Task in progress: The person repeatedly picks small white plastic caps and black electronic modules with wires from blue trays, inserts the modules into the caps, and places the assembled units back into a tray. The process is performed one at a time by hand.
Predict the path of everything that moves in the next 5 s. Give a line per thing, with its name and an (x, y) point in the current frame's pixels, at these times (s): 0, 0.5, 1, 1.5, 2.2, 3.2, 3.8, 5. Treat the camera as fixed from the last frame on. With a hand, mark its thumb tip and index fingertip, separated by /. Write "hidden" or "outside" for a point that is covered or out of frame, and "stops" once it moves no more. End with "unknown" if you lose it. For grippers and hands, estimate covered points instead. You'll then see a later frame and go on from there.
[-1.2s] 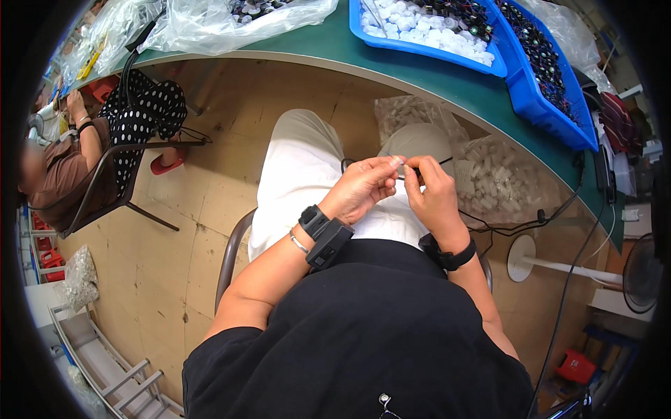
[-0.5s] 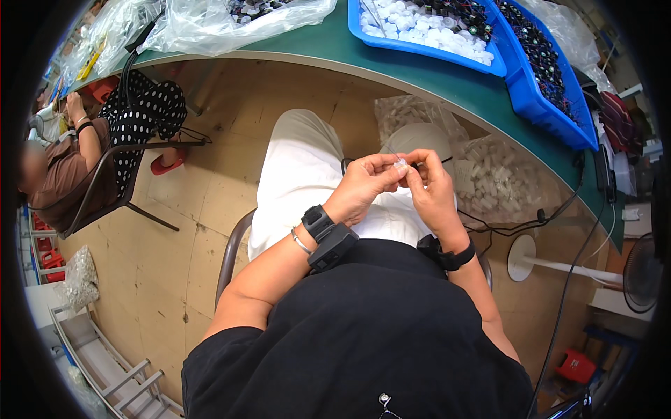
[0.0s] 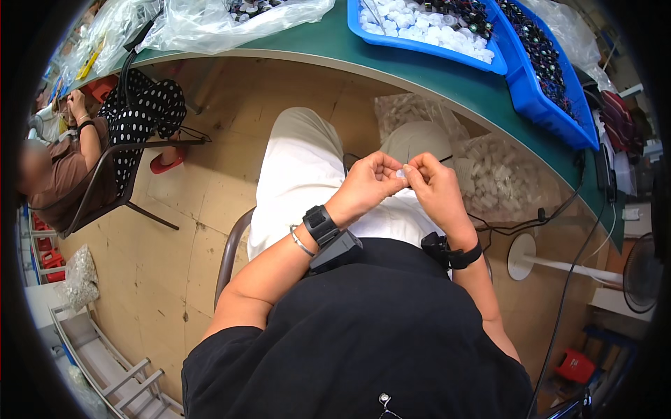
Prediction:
small white plastic cap: (401, 173) (403, 167) (408, 168) (415, 161) (408, 163) (410, 125) hidden hidden
black electronic module with wires: hidden hidden (405, 170) (407, 160) (402, 164) (414, 117) hidden hidden
left hand: (406, 177)/(400, 170) (406, 174)/(401, 166) (397, 160)/(404, 166) (409, 171)/(409, 159) (404, 169)/(410, 164) (393, 113)/(411, 128) (429, 31)/(426, 25) (396, 4)/(411, 3)
right hand: (408, 168)/(413, 169) (413, 162)/(410, 162) (415, 158)/(419, 162) (421, 153)/(417, 159) (413, 157)/(414, 163) (415, 158)/(425, 132) (460, 28)/(454, 20) (585, 172)/(592, 138)

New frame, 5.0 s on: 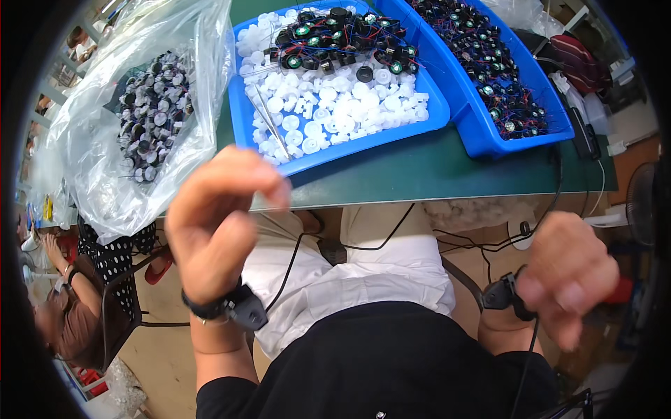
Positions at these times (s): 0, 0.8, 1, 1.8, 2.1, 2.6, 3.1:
black-framed eyeglasses: hidden (331, 80) (339, 109) stops
left hand: (248, 227)/(269, 183) (269, 100)/(269, 72) (262, 118)/(252, 79) (357, 258)/(364, 248) (328, 267)/(331, 256) (362, 267)/(372, 263) (395, 138)/(406, 152)
right hand: (532, 335)/(553, 297) (424, 97)/(419, 61) (441, 160)/(439, 122) (463, 295)/(467, 286) (458, 318)/(459, 310) (444, 328)/(446, 331) (561, 104)/(569, 112)

